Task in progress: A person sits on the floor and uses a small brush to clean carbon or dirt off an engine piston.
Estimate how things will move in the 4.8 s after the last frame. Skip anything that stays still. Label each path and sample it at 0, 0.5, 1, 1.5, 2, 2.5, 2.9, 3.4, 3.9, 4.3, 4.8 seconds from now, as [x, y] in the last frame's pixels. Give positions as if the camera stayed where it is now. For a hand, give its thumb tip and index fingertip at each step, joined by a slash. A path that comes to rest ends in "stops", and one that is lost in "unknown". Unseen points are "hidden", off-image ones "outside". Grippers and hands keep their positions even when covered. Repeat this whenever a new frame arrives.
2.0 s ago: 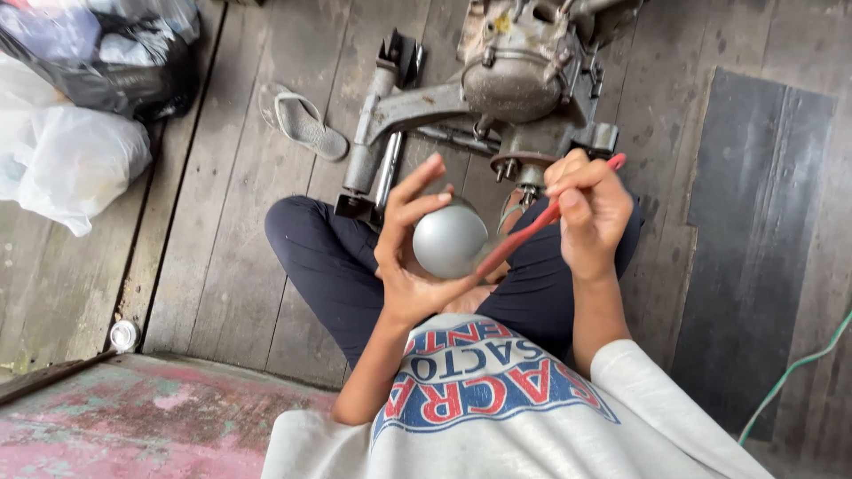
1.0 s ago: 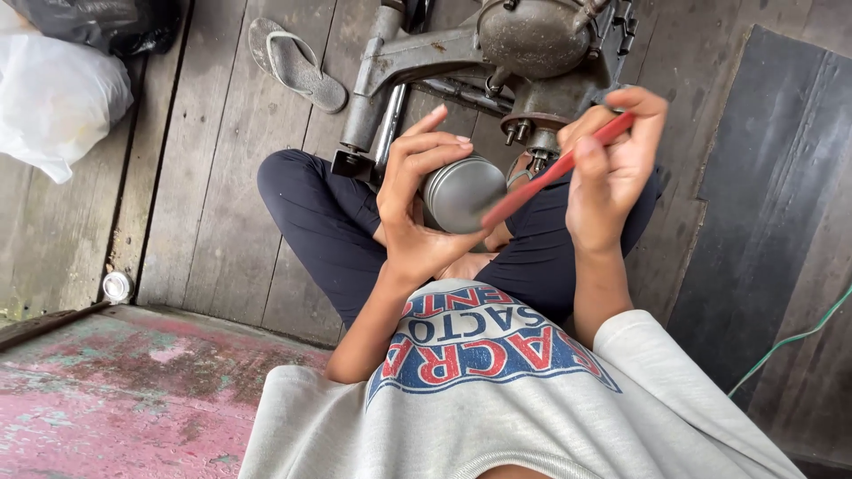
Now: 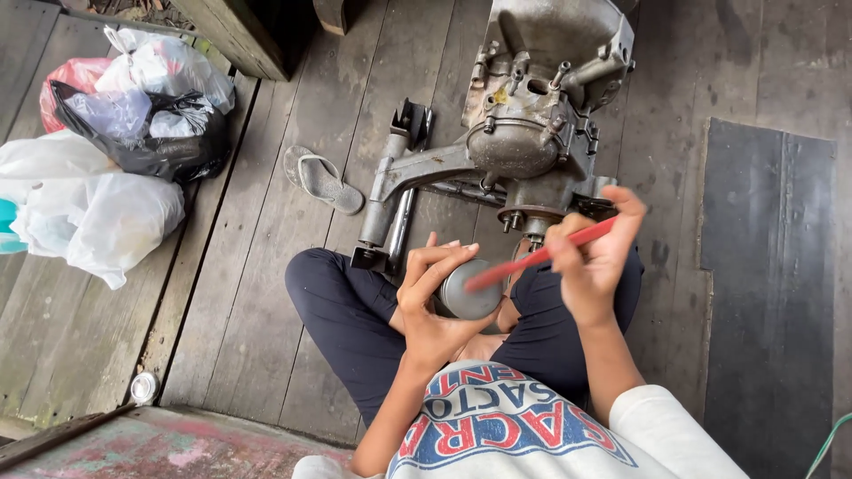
gray metal piston: [470, 289] [472, 292] [471, 291] [472, 287] [475, 286] [482, 291] [490, 292] [484, 291] [486, 292] stops
small red brush: [542, 254] [522, 288] [546, 257] [536, 265] [532, 264] [549, 249] [530, 269] [549, 251] [547, 252] [543, 257] [560, 247]
left hand: [508, 293]/[477, 247] [509, 295]/[480, 254] [511, 291]/[481, 253] [505, 288]/[481, 251] [507, 288]/[485, 250] [514, 294]/[497, 255] [516, 294]/[506, 255] [510, 285]/[498, 251] [513, 286]/[502, 254] [514, 289]/[505, 256] [516, 290]/[509, 257]
right hand: [556, 236]/[609, 190] [529, 257]/[564, 218] [562, 244]/[583, 217] [550, 240]/[543, 234] [541, 242]/[532, 242] [555, 232]/[544, 232] [536, 245]/[528, 244] [553, 234]/[544, 232] [556, 232]/[543, 232] [550, 236]/[543, 232] [562, 231]/[557, 227]

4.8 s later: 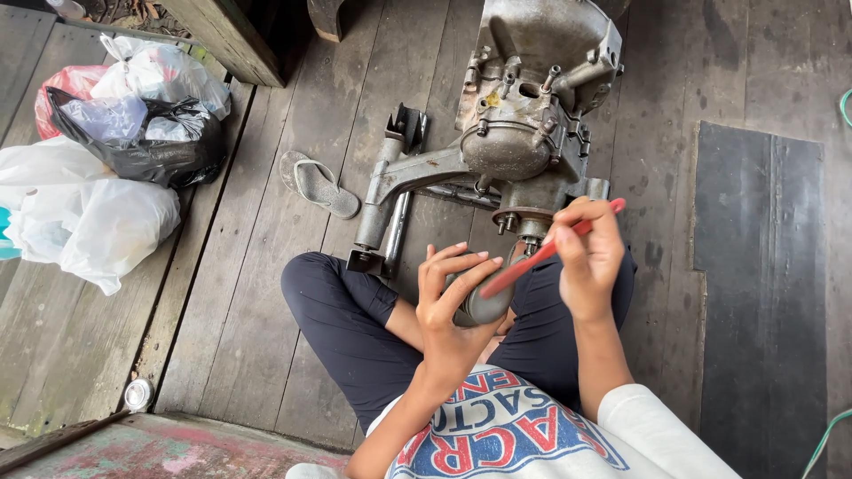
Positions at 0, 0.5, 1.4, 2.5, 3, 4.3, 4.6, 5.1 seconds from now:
small red brush: [551, 249] [546, 248] [534, 260] [526, 266] [526, 263] [536, 247] [527, 256] [532, 247]
right hand: [552, 233]/[548, 229] [551, 231]/[541, 232] [542, 238]/[534, 237] [537, 240]/[537, 233] [535, 238]/[530, 239] [543, 228]/[527, 231] [534, 233]/[517, 240] [537, 230]/[518, 236]

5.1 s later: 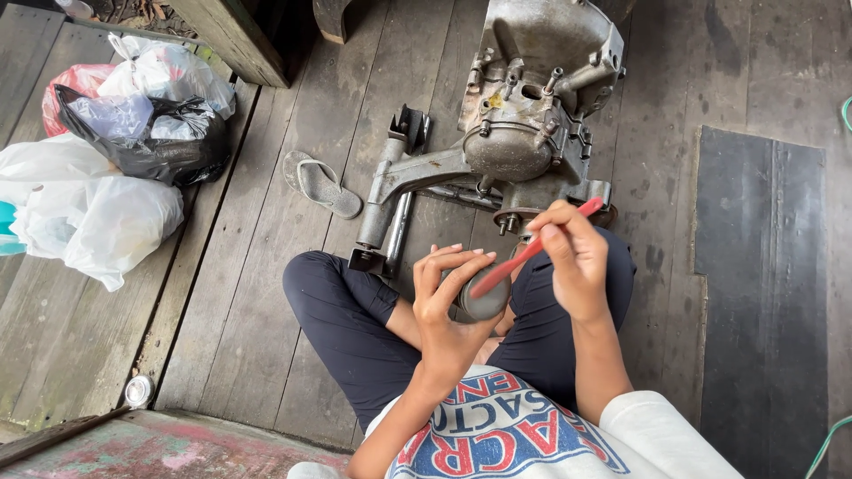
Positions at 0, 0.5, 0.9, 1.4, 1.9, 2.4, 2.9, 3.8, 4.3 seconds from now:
small red brush: [535, 247] [541, 242] [521, 256] [536, 236] [499, 275] [517, 260] [528, 247] [533, 247] [513, 266]
right hand: [541, 230]/[522, 236] [552, 224]/[533, 233] [531, 233]/[517, 246] [541, 222]/[524, 233] [512, 246]/[499, 259] [524, 239]/[508, 249] [532, 232]/[515, 241] [533, 230]/[516, 242] [520, 241]/[505, 251]

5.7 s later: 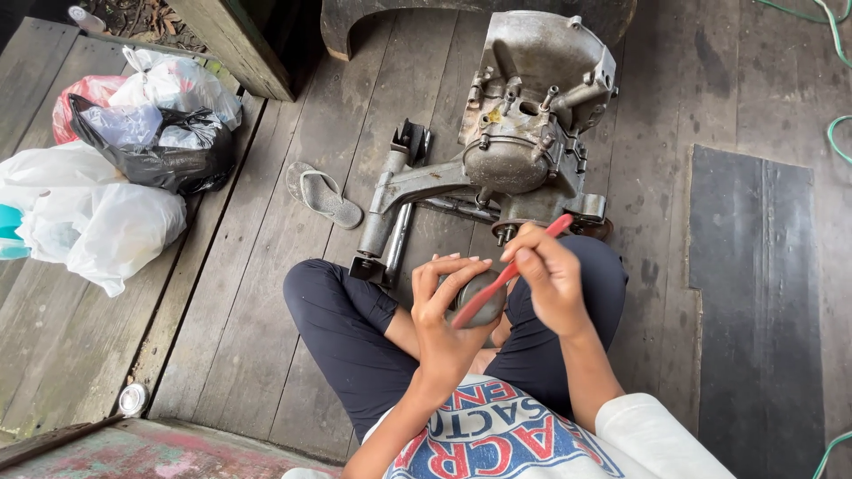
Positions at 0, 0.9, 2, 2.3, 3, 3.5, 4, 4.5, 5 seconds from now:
small red brush: [511, 271] [514, 268] [522, 262] [515, 268] [523, 254] [507, 266] [505, 269] [523, 254] [501, 270]
right hand: [519, 247]/[504, 262] [522, 246]/[507, 259] [531, 240]/[516, 249] [526, 242]/[510, 253] [525, 238]/[508, 246] [517, 244]/[501, 254] [516, 244]/[501, 256] [526, 238]/[510, 247] [510, 243]/[495, 255]

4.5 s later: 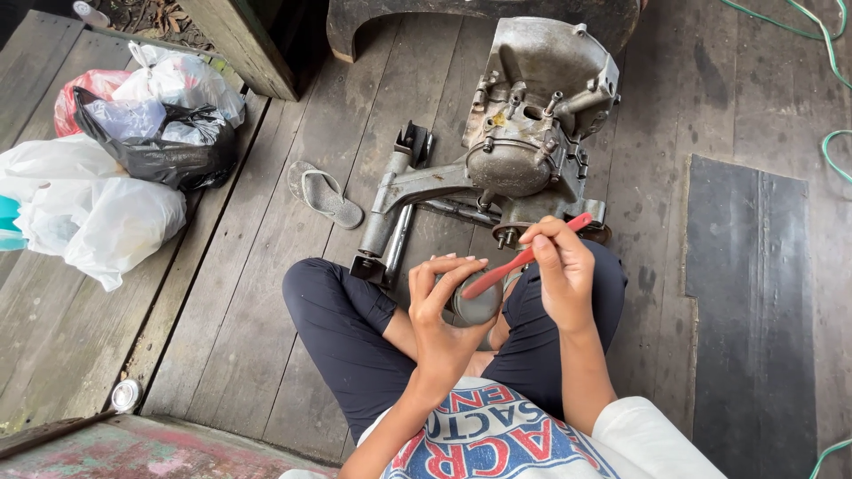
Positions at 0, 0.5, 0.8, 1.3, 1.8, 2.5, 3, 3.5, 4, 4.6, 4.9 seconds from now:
gray metal piston: [474, 297] [471, 296] [471, 297] [473, 298] [469, 294] [466, 291] [460, 294] stops
small red brush: [526, 257] [504, 272] [504, 273] [528, 253] [502, 278] [496, 280] [524, 257] [494, 283] [528, 259] stops
left hand: [499, 301]/[486, 262] [497, 302]/[483, 262] [497, 301]/[482, 264] [500, 301]/[484, 263] [498, 301]/[481, 261] [495, 300]/[474, 258] [492, 299]/[467, 258] [489, 298]/[463, 258] stops
right hand: [530, 241]/[513, 250] [514, 246]/[498, 258] [516, 246]/[500, 258] [531, 235]/[515, 244] [512, 254]/[498, 265] [508, 255]/[494, 266] [528, 241]/[512, 251] [503, 259]/[490, 269] [530, 244]/[514, 252] stops

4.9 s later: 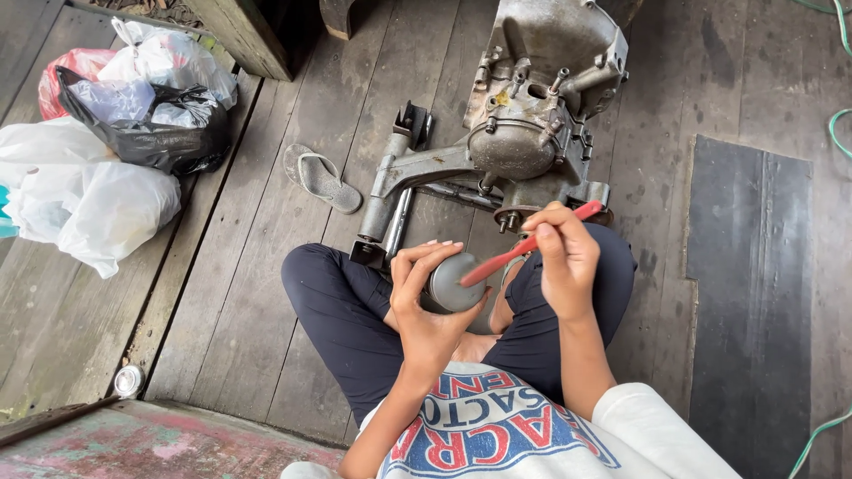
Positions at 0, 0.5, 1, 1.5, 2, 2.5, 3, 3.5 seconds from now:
gray metal piston: [455, 282] [458, 279] [454, 280] [451, 276] [461, 281] [482, 286] [528, 284] [573, 285]
small red brush: [530, 245] [501, 272] [540, 249] [501, 272] [536, 251] [558, 260] [588, 284] [646, 269]
left hand: [493, 289]/[462, 246] [495, 287]/[463, 245] [493, 289]/[457, 246] [489, 286]/[454, 244] [501, 290]/[464, 246] [519, 300]/[488, 246] [559, 304]/[539, 250] [605, 309]/[594, 251]
right hand: [538, 230]/[520, 239] [515, 246]/[499, 256] [547, 234]/[529, 242] [514, 246]/[499, 256] [541, 235]/[522, 243] [572, 241]/[597, 207] [595, 272]/[644, 233] [662, 258]/[711, 225]

